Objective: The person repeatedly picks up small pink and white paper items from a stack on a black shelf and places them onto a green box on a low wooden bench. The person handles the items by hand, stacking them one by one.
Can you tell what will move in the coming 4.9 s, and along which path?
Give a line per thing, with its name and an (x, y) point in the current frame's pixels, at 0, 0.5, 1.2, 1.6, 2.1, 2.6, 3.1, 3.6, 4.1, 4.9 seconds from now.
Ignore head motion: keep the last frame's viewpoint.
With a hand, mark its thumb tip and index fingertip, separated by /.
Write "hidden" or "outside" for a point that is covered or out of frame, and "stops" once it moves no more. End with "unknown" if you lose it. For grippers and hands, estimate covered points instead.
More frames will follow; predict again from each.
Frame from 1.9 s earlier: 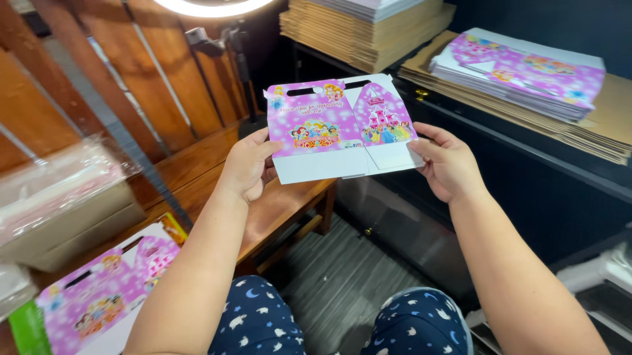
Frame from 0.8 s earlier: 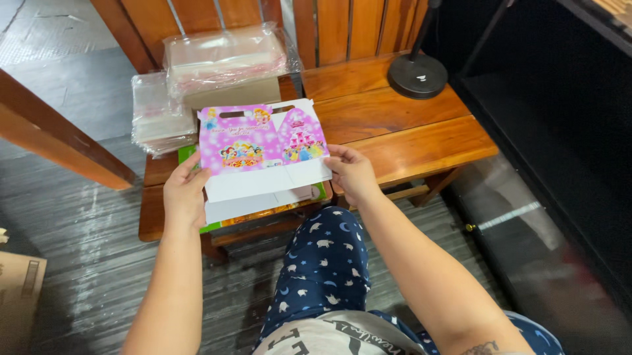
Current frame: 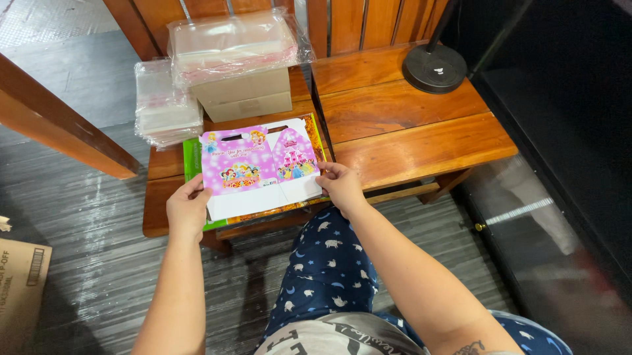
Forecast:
left hand: (215, 194)/(205, 178) (217, 198)/(209, 183) (214, 198)/(205, 182) (217, 197)/(204, 183) (216, 198)/(203, 186) (213, 199)/(199, 186) (298, 162)/(294, 149) (555, 171)/(566, 158) outside outside
right hand: (313, 180)/(317, 166) (313, 184)/(317, 169) (313, 192)/(316, 173) (314, 193)/(316, 175) (315, 193)/(317, 174) (314, 192)/(315, 173) (434, 180)/(435, 174) outside outside outside

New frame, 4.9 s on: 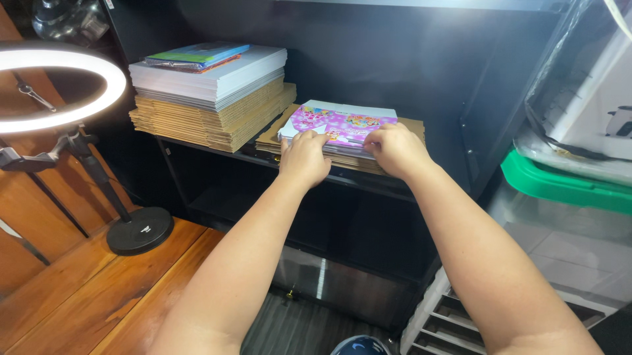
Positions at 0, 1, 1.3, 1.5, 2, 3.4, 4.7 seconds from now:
pink princess flat paper box: (341, 124) (338, 124) (332, 127) (337, 125) (339, 125) (334, 133) (327, 138)
left hand: (330, 162)/(331, 143) (326, 169)/(317, 162) (314, 151)/(321, 158) (331, 156)/(322, 148) (354, 175)/(354, 151) (362, 145)/(359, 159) (301, 148)/(316, 162)
right hand: (367, 153)/(367, 150) (359, 133)/(361, 134) (344, 142)/(351, 143) (360, 148)/(364, 144) (375, 137)/(373, 134) (391, 144)/(383, 136) (337, 171)/(335, 164)

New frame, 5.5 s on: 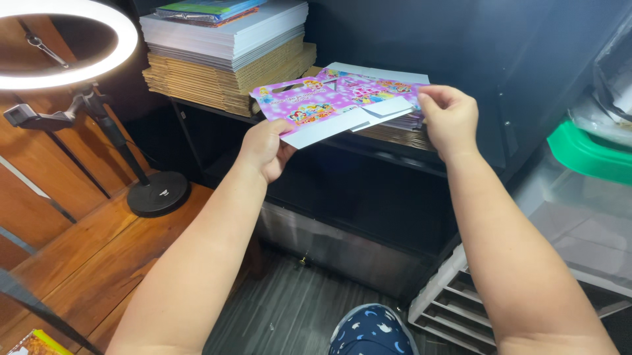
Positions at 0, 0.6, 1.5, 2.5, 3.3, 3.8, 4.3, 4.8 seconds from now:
pink princess flat paper box: (334, 108) (328, 125) (128, 255) outside outside outside outside outside
left hand: (295, 130)/(290, 121) (277, 137)/(274, 129) (91, 282)/(98, 268) outside outside outside outside outside
right hand: (420, 101)/(418, 92) (393, 126)/(394, 115) (234, 219)/(234, 202) outside outside outside outside outside

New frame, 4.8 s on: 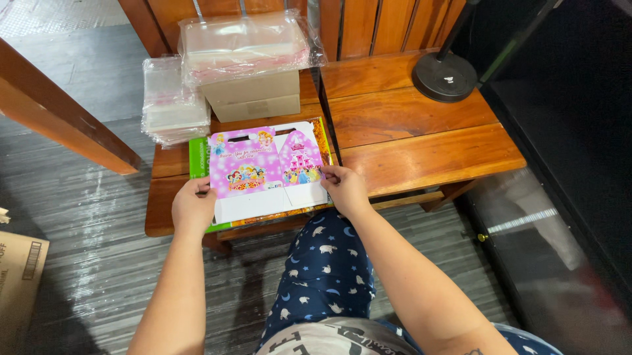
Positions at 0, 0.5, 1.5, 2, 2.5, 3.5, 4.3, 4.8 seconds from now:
pink princess flat paper box: (268, 173) (267, 172) (347, 142) stops
left hand: (215, 198)/(210, 188) (215, 198)/(211, 188) (422, 162)/(424, 152) outside outside outside outside outside
right hand: (321, 186)/(322, 174) (322, 186)/(322, 174) (504, 186)/(503, 177) outside outside outside outside outside

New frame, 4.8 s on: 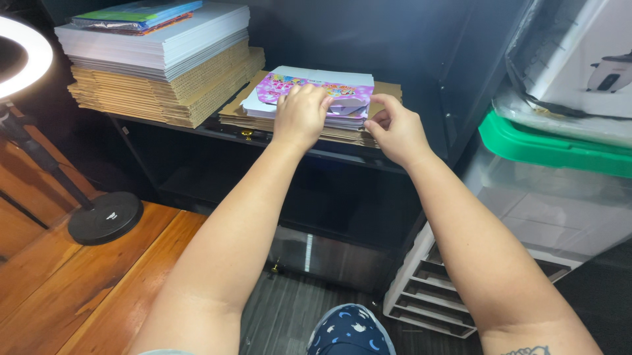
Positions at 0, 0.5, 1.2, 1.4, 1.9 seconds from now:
pink princess flat paper box: (316, 93) (302, 102) (298, 99) (298, 102) (291, 109)
left hand: (340, 97)/(332, 102) (314, 111)/(308, 113) (310, 166)/(308, 161) (323, 163)/(326, 156) (266, 144)/(289, 136)
right hand: (367, 127)/(370, 102) (371, 120)/(360, 111) (354, 113)/(348, 112) (349, 122)/(343, 122) (287, 137)/(289, 135)

